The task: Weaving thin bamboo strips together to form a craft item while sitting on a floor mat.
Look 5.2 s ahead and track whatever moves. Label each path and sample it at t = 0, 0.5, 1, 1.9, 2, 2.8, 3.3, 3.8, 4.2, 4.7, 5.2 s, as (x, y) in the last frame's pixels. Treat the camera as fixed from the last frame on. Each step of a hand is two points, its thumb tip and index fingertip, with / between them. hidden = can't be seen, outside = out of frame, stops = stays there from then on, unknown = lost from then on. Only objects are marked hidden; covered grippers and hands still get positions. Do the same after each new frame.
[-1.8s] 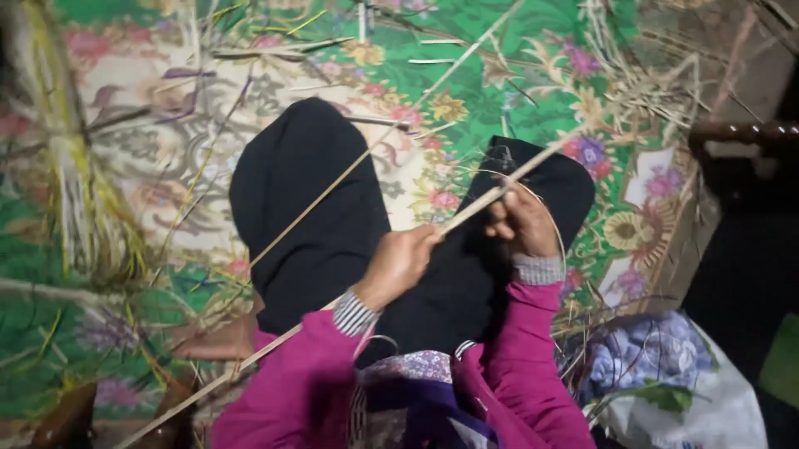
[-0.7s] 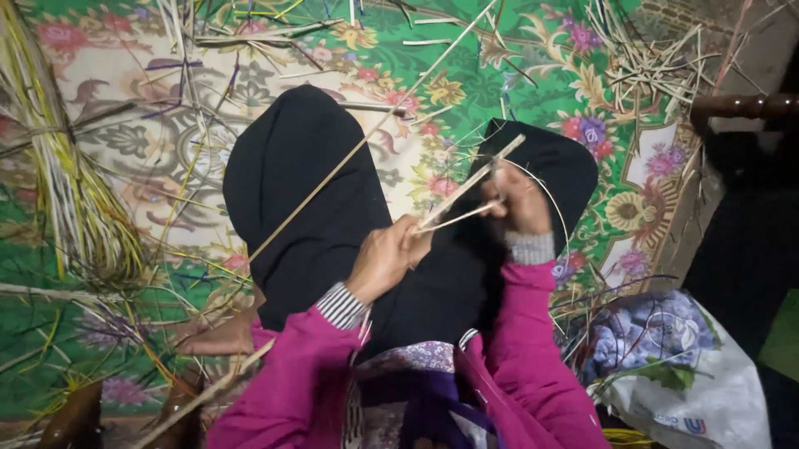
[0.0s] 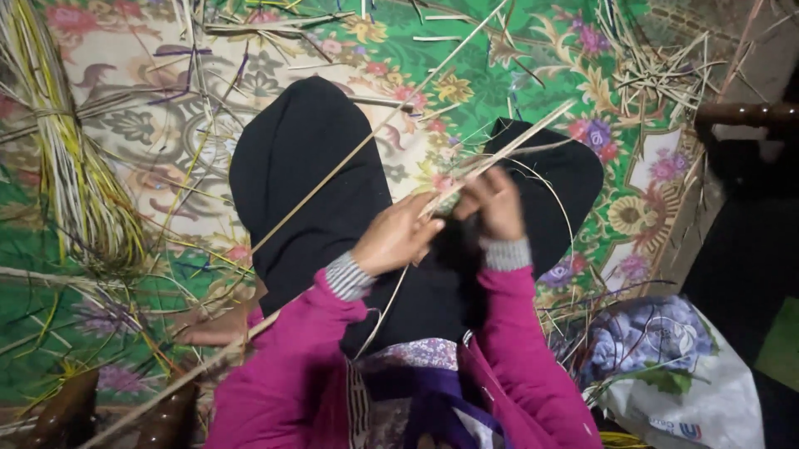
long pale bamboo strip: (406, 218) (407, 215) (427, 211) (411, 224) (406, 233) (419, 219) (394, 251) (400, 249) (390, 263) (392, 257) (397, 240)
small knife: (472, 177) (454, 204) (446, 205) (429, 221) (450, 201) (434, 213) (498, 191) (475, 205) (504, 190) (520, 187) (465, 201)
left hand: (438, 226)/(436, 196) (396, 220)/(403, 213) (429, 213)/(433, 201) (399, 231)/(407, 227) (393, 241)/(401, 239) (414, 224)/(422, 225) (398, 253)/(407, 250) (409, 245)/(420, 242) (386, 265)/(399, 271) (405, 248)/(406, 263) (422, 227)/(430, 226)
right hand: (468, 181)/(473, 167) (456, 210)/(453, 195) (456, 205)/(443, 187) (434, 220)/(429, 191) (452, 205)/(446, 184) (442, 215)/(438, 197) (501, 193)/(501, 175) (478, 209)/(478, 183) (507, 196)/(509, 178) (511, 193)/(515, 169) (477, 204)/(469, 182)

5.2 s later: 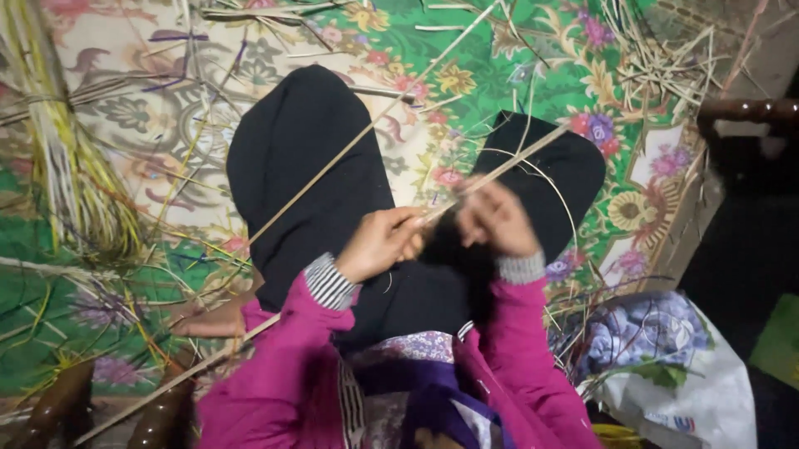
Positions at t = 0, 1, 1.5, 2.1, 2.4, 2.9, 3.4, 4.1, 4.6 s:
long pale bamboo strip: (393, 237) (407, 260) (420, 240) (401, 263) (401, 253) (405, 265) (394, 279) (390, 270) (386, 257)
small knife: (462, 197) (500, 199) (454, 229) (499, 212) (453, 229) (458, 236) (554, 208) (494, 207) (537, 173)
left hand: (418, 223)/(427, 222) (392, 264)/(401, 271) (442, 224)/(452, 224) (415, 261)/(417, 253) (441, 228)/(451, 235) (441, 240)/(446, 254) (424, 265)/(426, 280) (417, 252)/(419, 267) (411, 241)/(419, 246)
right hand: (474, 200)/(465, 177) (510, 203)/(504, 183) (460, 229)/(453, 211) (506, 212)/(502, 196) (458, 231)/(455, 217) (469, 236)/(463, 218) (566, 192)/(558, 178) (508, 208)/(503, 187) (518, 187)/(533, 158)

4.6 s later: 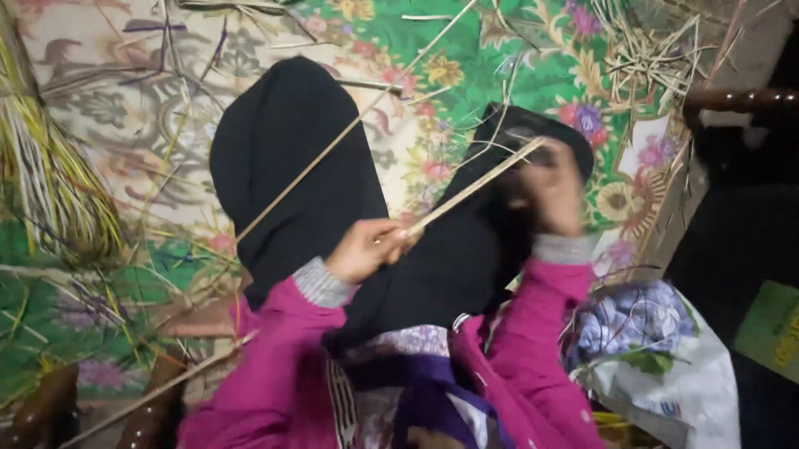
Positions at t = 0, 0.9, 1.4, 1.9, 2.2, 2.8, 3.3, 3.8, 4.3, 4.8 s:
long pale bamboo strip: (381, 249) (395, 219) (378, 230) (372, 236) (365, 254) (382, 230) (380, 251) (381, 252) (366, 255) (376, 241)
small knife: (534, 162) (424, 205) (396, 226) (399, 221) (462, 186) (426, 205) (464, 198) (486, 184) (487, 179) (423, 212)
left hand: (406, 233)/(414, 237) (386, 228)/(389, 224) (385, 230)/(386, 229) (386, 233)/(389, 229) (369, 257)/(372, 252) (413, 221)/(416, 217) (409, 246)/(411, 232) (416, 236)/(420, 231) (383, 248)/(386, 249) (398, 236)/(401, 232)
right hand: (515, 176)/(530, 146) (435, 207)/(431, 185) (403, 231)/(399, 206) (410, 223)/(406, 206) (465, 187)/(463, 173) (434, 211)/(433, 191) (469, 202)/(471, 181) (498, 188)/(497, 174) (499, 189)/(496, 170) (434, 214)/(428, 196)

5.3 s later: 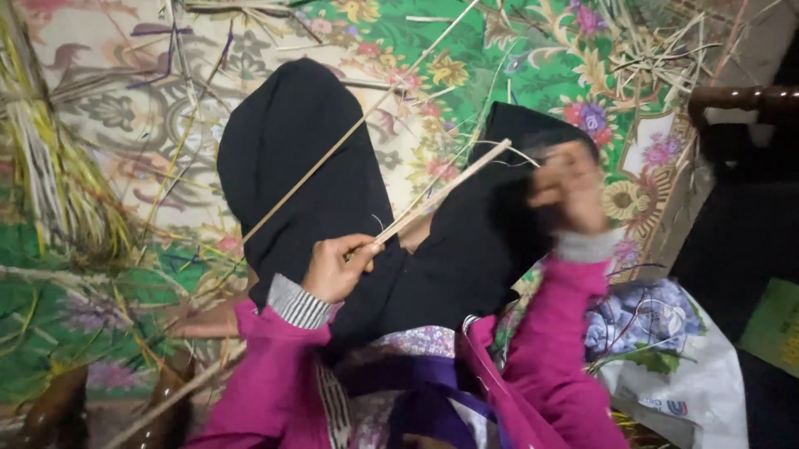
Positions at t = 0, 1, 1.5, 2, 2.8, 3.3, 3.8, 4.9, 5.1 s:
long pale bamboo strip: (362, 252) (381, 244) (372, 255) (379, 242) (381, 260) (386, 249) (383, 259) (391, 237) (390, 239)
small knife: (544, 165) (462, 197) (549, 156) (444, 214) (515, 186) (437, 227) (500, 192) (420, 224) (444, 215)
left hand: (374, 250)/(379, 248) (409, 231)/(417, 222) (374, 252)/(383, 251) (400, 227)/(406, 223) (403, 260)/(406, 252) (413, 244)/(416, 236) (410, 253)/(413, 245) (410, 228)/(416, 222) (413, 233)/(416, 229)
right hand: (556, 165)/(554, 152) (467, 203)/(470, 181) (547, 169)/(557, 137) (453, 219)/(452, 191) (522, 189)/(521, 172) (447, 231)/(437, 209) (509, 196)/(508, 173) (429, 227)/(422, 201) (454, 217)/(449, 196)

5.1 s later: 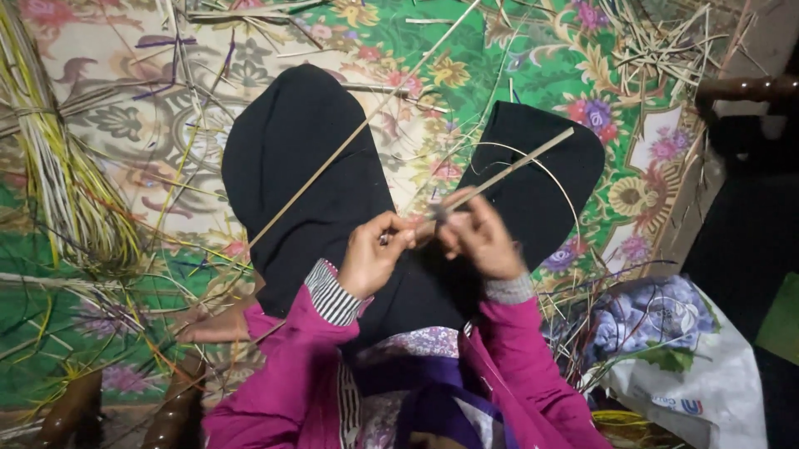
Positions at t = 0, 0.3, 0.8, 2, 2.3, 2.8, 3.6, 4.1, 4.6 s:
long pale bamboo strip: (387, 243) (384, 268) (378, 255) (405, 258) (433, 224) (426, 214) (418, 222) (416, 217) (412, 213)
small knife: (441, 217) (507, 195) (510, 184) (502, 182) (481, 192) (466, 180) (483, 164) (413, 235) (390, 253)
left hand: (410, 236)/(413, 233) (405, 256)/(408, 251) (399, 251)/(399, 245) (396, 269)/(406, 256) (418, 240)/(426, 229) (396, 250)/(408, 242) (375, 268)/(387, 264) (391, 259)/(402, 258) (379, 260)/(392, 263)
right hand: (450, 219)/(445, 198) (518, 200)/(515, 176) (502, 187)/(519, 158) (520, 152)/(507, 155) (483, 172)/(478, 179) (461, 168)/(455, 180) (487, 152)/(478, 133) (420, 230)/(417, 224) (400, 252)/(392, 238)

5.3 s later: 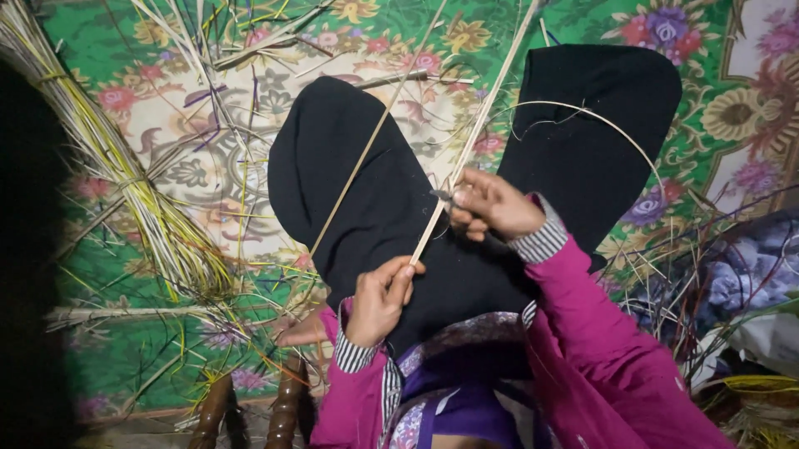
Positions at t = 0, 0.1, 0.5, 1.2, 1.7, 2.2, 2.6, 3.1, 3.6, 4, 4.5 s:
long pale bamboo strip: (449, 187) (449, 184) (443, 176) (449, 172) (465, 181) (447, 182) (439, 187) (443, 188) (457, 197) (463, 187) (480, 194)
small knife: (447, 197) (449, 189) (448, 163) (419, 209) (502, 146) (438, 203) (427, 202) (428, 212) (483, 160) (444, 209) (519, 147)
left hand: (410, 270)/(423, 272) (405, 274)/(419, 277) (382, 285)/(373, 258) (404, 232)/(408, 225) (392, 269)/(388, 260) (424, 212)/(431, 212) (415, 228)/(421, 230) (421, 231)/(432, 230) (406, 274)/(419, 271) (431, 228)/(443, 223) (409, 281)/(422, 277)
right hand: (453, 196)/(445, 184) (458, 184)/(449, 171) (453, 167)/(453, 158) (431, 208)/(430, 196) (508, 144)/(506, 134) (447, 199)/(444, 187) (439, 199)/(439, 189) (441, 211)/(431, 204) (490, 159)/(480, 140) (460, 204)/(457, 189) (526, 150)/(520, 136)

